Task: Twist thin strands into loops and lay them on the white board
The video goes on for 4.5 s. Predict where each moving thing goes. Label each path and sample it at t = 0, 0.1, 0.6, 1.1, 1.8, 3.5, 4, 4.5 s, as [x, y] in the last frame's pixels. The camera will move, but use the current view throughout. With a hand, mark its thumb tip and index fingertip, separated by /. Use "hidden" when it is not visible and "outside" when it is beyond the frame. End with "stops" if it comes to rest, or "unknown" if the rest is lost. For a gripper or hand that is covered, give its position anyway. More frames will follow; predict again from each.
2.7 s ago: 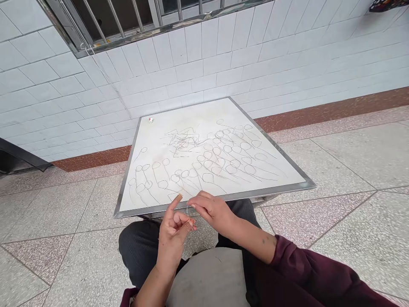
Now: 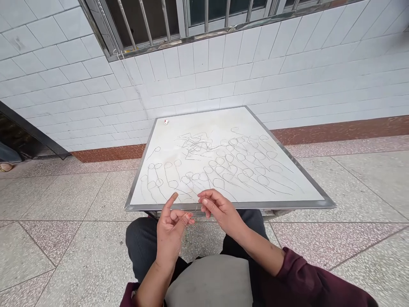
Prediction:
thin dark wire strand: [196, 211] [192, 211] [181, 216] [177, 217] [177, 220] [163, 150] stops
left hand: [189, 212]/[176, 194] [185, 210]/[172, 194] [176, 205]/[163, 192] [166, 200]/[155, 188] [164, 203]/[153, 192] unknown
right hand: [201, 202]/[197, 201] [198, 209]/[195, 207] [187, 222]/[184, 226] [186, 228]/[187, 234] [188, 228]/[188, 229] [162, 159]/[165, 157] [163, 179]/[161, 183] [185, 217]/[181, 221]

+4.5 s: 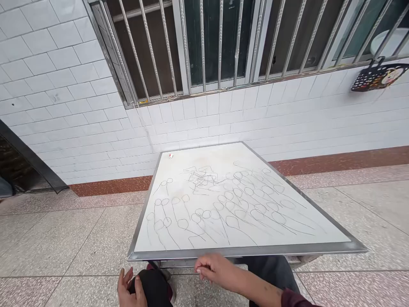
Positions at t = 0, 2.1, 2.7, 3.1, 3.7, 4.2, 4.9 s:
thin dark wire strand: hidden [203, 183] [196, 228] [201, 236] [196, 232] [211, 241] [212, 243]
left hand: [137, 275]/[122, 268] [145, 258]/[135, 250] [192, 227]/[180, 216] [202, 241]/[189, 225] [179, 233]/[175, 222] [211, 251]/[202, 229] [207, 252]/[188, 224]
right hand: [201, 269]/[196, 275] [212, 188]/[204, 184] [208, 238]/[198, 232] [203, 233]/[200, 235] [211, 231]/[206, 236] [215, 233]/[209, 234] [215, 235]/[210, 231]

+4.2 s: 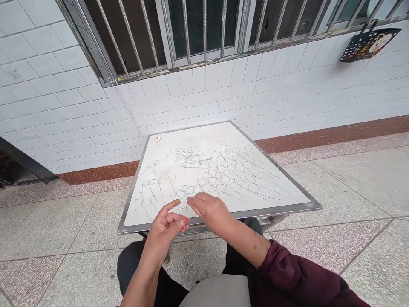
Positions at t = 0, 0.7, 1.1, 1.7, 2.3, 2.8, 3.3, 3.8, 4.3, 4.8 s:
thin dark wire strand: [187, 211] [188, 211] [186, 215] [184, 227] [187, 226] [188, 229] [190, 230] [189, 232] [194, 236] [198, 236]
left hand: [185, 217]/[180, 202] [181, 218]/[166, 198] [181, 223]/[159, 198] [180, 225]/[178, 214] [183, 230]/[181, 209] [185, 233]/[184, 210] [186, 237]/[190, 214] [179, 238]/[194, 214] [181, 241]/[202, 223] [171, 243]/[192, 220]
right hand: [192, 204]/[188, 206] [191, 206]/[187, 202] [191, 212]/[182, 205] [187, 231]/[183, 236] [191, 226]/[191, 228] [194, 231]/[192, 237] [195, 235]/[188, 235] [199, 235]/[188, 236] [206, 237]/[199, 243] [220, 236]/[211, 240]

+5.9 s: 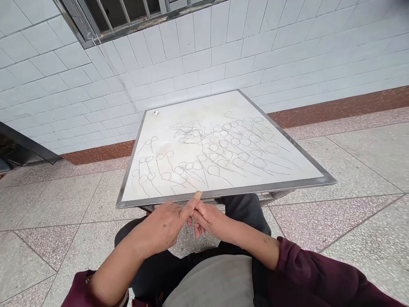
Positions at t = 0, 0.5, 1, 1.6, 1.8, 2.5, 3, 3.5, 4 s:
left hand: [171, 224]/[200, 197] [174, 222]/[200, 197] [180, 218]/[202, 197] [189, 214]/[177, 195] [188, 214]/[176, 196] [182, 210]/[173, 195] [185, 216]/[181, 200] [184, 215]/[179, 201] [184, 217]/[180, 204]
right hand: [188, 211]/[187, 217] [190, 216]/[190, 216] [190, 211]/[192, 213] [193, 209]/[196, 212] [193, 208]/[195, 211] stops

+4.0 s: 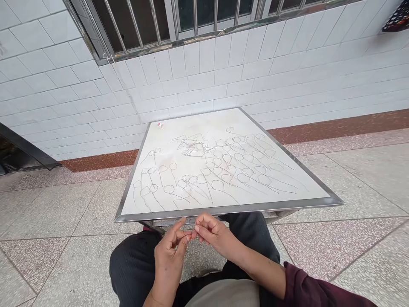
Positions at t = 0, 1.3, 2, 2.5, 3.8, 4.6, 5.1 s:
thin dark wire strand: [193, 232] [180, 238] [181, 238] [184, 242] [183, 237] [187, 239] [188, 238]
left hand: [188, 236]/[184, 220] [172, 227]/[166, 215] [176, 232]/[170, 216] [185, 236]/[179, 219] [183, 241]/[174, 218] [187, 239]/[180, 223] [190, 242]/[185, 224]
right hand: [194, 227]/[197, 230] [191, 251]/[187, 256] [185, 239]/[184, 251] [184, 247]/[182, 251] [184, 249]/[179, 229] [187, 243]/[185, 239] [187, 241]/[189, 240]

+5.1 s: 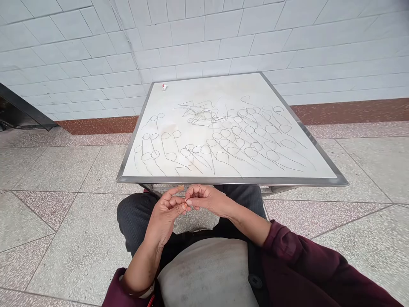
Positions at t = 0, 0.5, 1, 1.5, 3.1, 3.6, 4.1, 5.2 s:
thin dark wire strand: [185, 200] [189, 200] [190, 195] [181, 193] [166, 120] stops
left hand: [188, 203]/[184, 188] [190, 209]/[185, 188] [185, 211]/[178, 193] [181, 198]/[169, 184] unknown
right hand: [186, 201]/[187, 201] [189, 195]/[192, 194] [194, 188]/[194, 185] [179, 190]/[179, 189] [163, 127]/[164, 129] unknown

